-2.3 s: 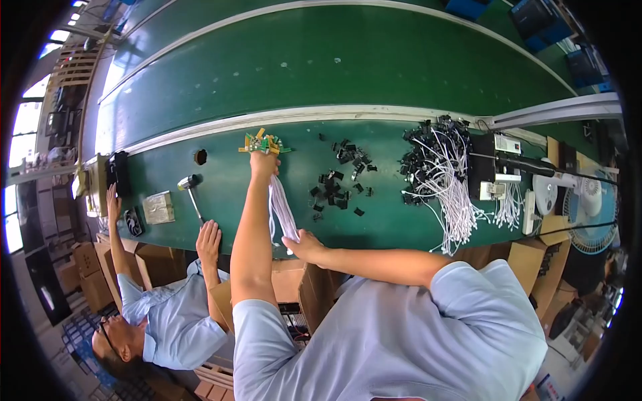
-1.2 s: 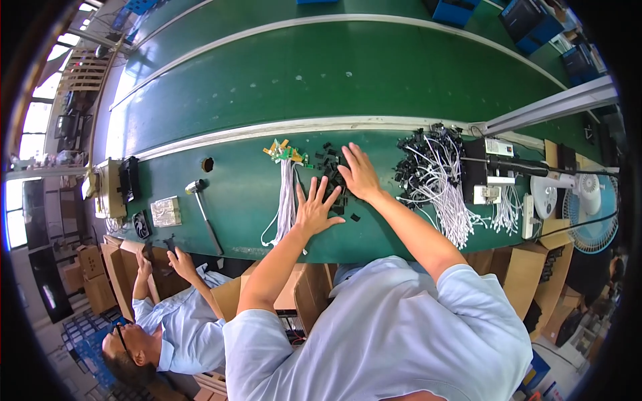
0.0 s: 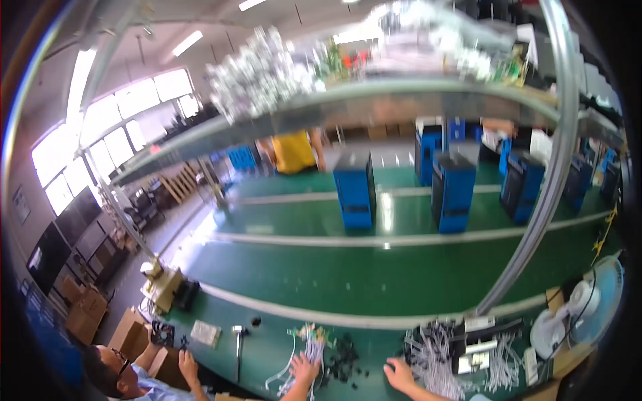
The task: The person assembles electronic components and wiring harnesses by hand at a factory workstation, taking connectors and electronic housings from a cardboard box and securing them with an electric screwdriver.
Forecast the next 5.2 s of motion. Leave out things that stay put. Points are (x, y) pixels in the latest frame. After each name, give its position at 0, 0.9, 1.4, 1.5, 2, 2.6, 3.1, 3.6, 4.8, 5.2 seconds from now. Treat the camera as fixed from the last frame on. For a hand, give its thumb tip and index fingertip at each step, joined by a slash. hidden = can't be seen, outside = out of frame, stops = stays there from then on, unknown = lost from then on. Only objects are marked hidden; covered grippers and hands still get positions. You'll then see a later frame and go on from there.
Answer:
large bundle of white wires with circuit boards: (269, 68) (299, 53) (306, 22) (309, 15) outside (384, 300) (383, 338) (357, 340) (370, 347) (375, 338)
clear plastic wrapping strip: hidden hidden hidden hidden hidden hidden hidden hidden (414, 343) (424, 335)
left hand: (319, 360)/(300, 353) (308, 336)/(306, 325) (308, 343)/(311, 334) (309, 346)/(311, 336) (312, 335)/(310, 319) (311, 314)/(318, 306) (403, 369)/(400, 344) (392, 369)/(398, 353) (404, 373)/(410, 369) (405, 358)/(407, 348)
right hand: (384, 368)/(388, 361) (300, 43)/(286, 39) (299, 17)/(296, 18) (301, 6)/(300, 2) outside (383, 319)/(389, 305) (396, 341)/(400, 331) (394, 349)/(387, 337) (428, 347)/(424, 344) (430, 354)/(426, 353)

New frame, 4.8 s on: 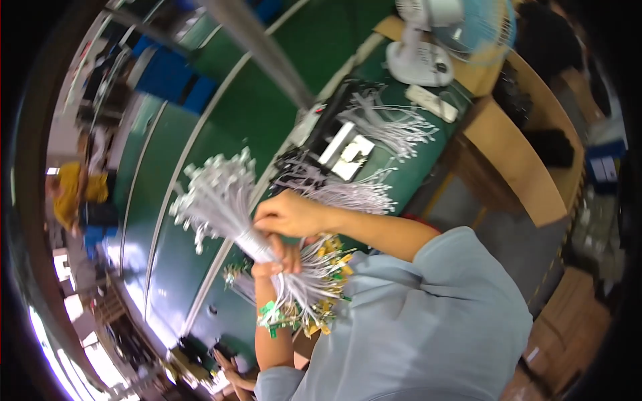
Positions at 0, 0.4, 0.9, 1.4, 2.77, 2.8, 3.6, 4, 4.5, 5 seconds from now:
large bundle of white wires with circuit boards: (259, 246) (264, 229) (264, 256) (274, 256) (244, 257) (248, 257) (233, 334) (241, 299) (256, 293) (249, 288)
clear plastic wrapping strip: (247, 237) (240, 225) (231, 209) (221, 190) (201, 152) (204, 116) (340, 213) (383, 231) (401, 232) (393, 253)
left hand: (275, 266)/(279, 253) (275, 238)/(268, 226) (268, 268)/(260, 249) (263, 266)/(257, 255) (234, 263)/(228, 256) (237, 266)/(232, 258) (235, 330)/(232, 332) (241, 298)/(239, 301) (267, 296)/(269, 289) (254, 212)/(239, 207)
right hand: (261, 225)/(260, 223) (254, 246)/(255, 244) (300, 174)/(296, 165) (175, 112)/(178, 116) outside unknown

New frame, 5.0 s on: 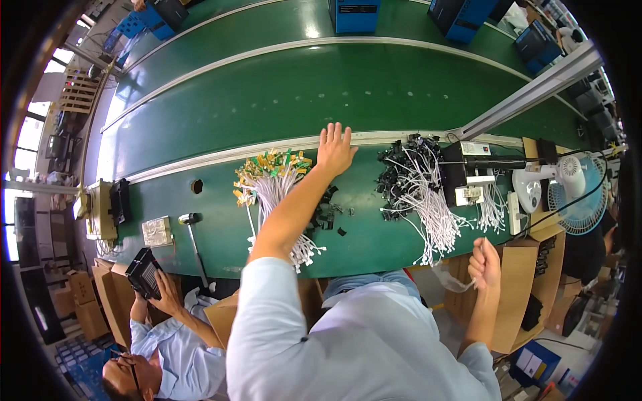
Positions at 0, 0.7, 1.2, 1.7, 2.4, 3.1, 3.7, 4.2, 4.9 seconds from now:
clear plastic wrapping strip: (454, 283) (470, 306) (460, 285) (467, 287) hidden hidden hidden hidden hidden
left hand: (353, 147)/(344, 129) (341, 206)/(341, 189) (403, 282)/(418, 273) (451, 290)/(452, 283) (414, 252)/(411, 247) (401, 235)/(401, 229) (459, 192)/(457, 182) (436, 230)/(432, 220) (443, 238)/(445, 231)
right hand: (489, 242)/(480, 245) (492, 287)/(486, 289) (476, 267)/(469, 271) (495, 281)/(490, 277) (490, 220)/(486, 217) (430, 230)/(431, 226) (436, 236)/(433, 233) (431, 234)/(431, 232) (443, 248)/(443, 245)

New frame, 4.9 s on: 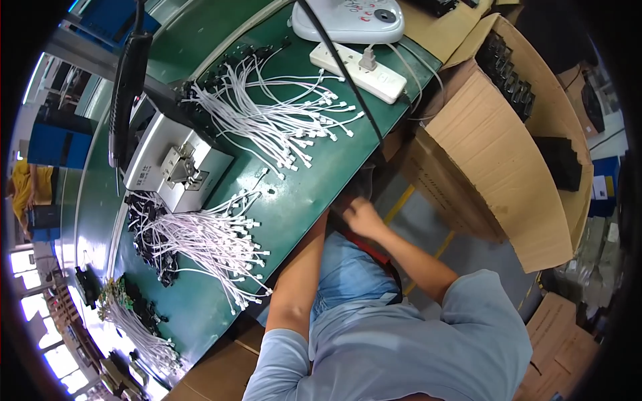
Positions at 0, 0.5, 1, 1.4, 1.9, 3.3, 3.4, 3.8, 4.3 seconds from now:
handful of black plastic housings: hidden hidden hidden hidden hidden (288, 259) (233, 275) (138, 316) (142, 325)
clear plastic bag of black parts: (358, 186) (379, 193) (367, 208) (365, 207) (381, 190) hidden hidden (264, 335) hidden
left hand: (337, 195)/(332, 186) (354, 207)/(359, 214) (351, 219)/(357, 211) (352, 212)/(351, 200) (374, 211)/(373, 203) (312, 298)/(320, 289) (290, 312)/(296, 301) (165, 334)/(164, 318) (154, 326)/(153, 316)
right hand: (345, 210)/(345, 204) (263, 202)/(254, 193) (207, 245)/(199, 240) (194, 242)/(188, 241) (198, 217)/(195, 219) (268, 252)/(257, 240) (206, 270)/(203, 263) (134, 331)/(126, 314) (124, 342)/(115, 319)

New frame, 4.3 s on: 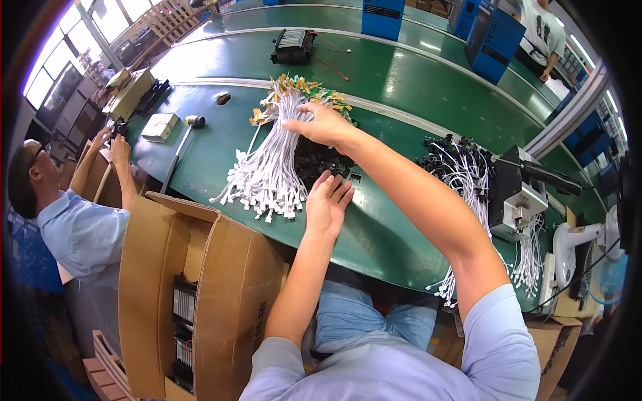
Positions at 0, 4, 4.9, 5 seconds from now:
handful of black plastic housings: hidden (452, 309) (484, 328) (491, 331)
clear plastic bag of black parts: hidden (442, 312) (462, 328) (462, 328)
left hand: (328, 178)/(329, 171) (424, 301)/(426, 293) (456, 299)/(465, 310) (459, 304)/(467, 317)
right hand: (285, 127)/(301, 109) (465, 305)/(464, 303) (499, 319)/(498, 320) (506, 322)/(505, 321)

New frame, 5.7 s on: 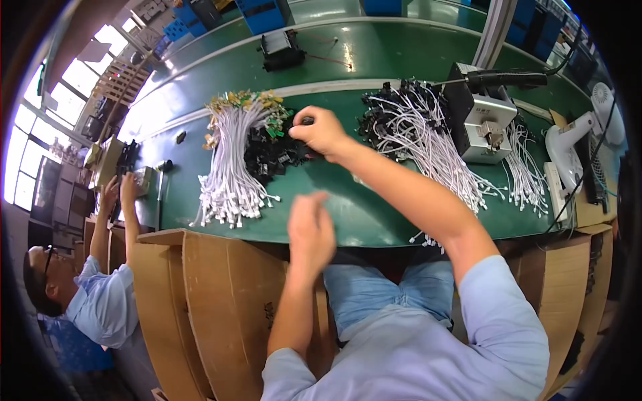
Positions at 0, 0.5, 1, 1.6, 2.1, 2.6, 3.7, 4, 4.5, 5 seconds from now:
handful of black plastic housings: (304, 128) (269, 145) (269, 145) (269, 145) (269, 145) (269, 145) hidden hidden hidden hidden
worn cardboard box: hidden hidden hidden hidden (465, 274) (465, 274) (457, 233) (464, 233) stops
left hand: (321, 213)/(325, 203) (270, 169)/(265, 158) (365, 209)/(361, 190) (356, 221)/(345, 186) (357, 222)/(367, 189) (352, 208)/(362, 179) (244, 211)/(252, 192) (179, 208)/(176, 200) (242, 192)/(245, 180) (323, 197)/(334, 176)
right hand: (287, 134)/(291, 129) (234, 157)/(233, 128) (257, 162)/(257, 149) (409, 249)/(392, 248) (411, 340)/(407, 337) (429, 341)/(425, 337) (457, 263)/(448, 269) (449, 273)/(451, 270) (444, 266)/(450, 260) (450, 267)/(451, 265)

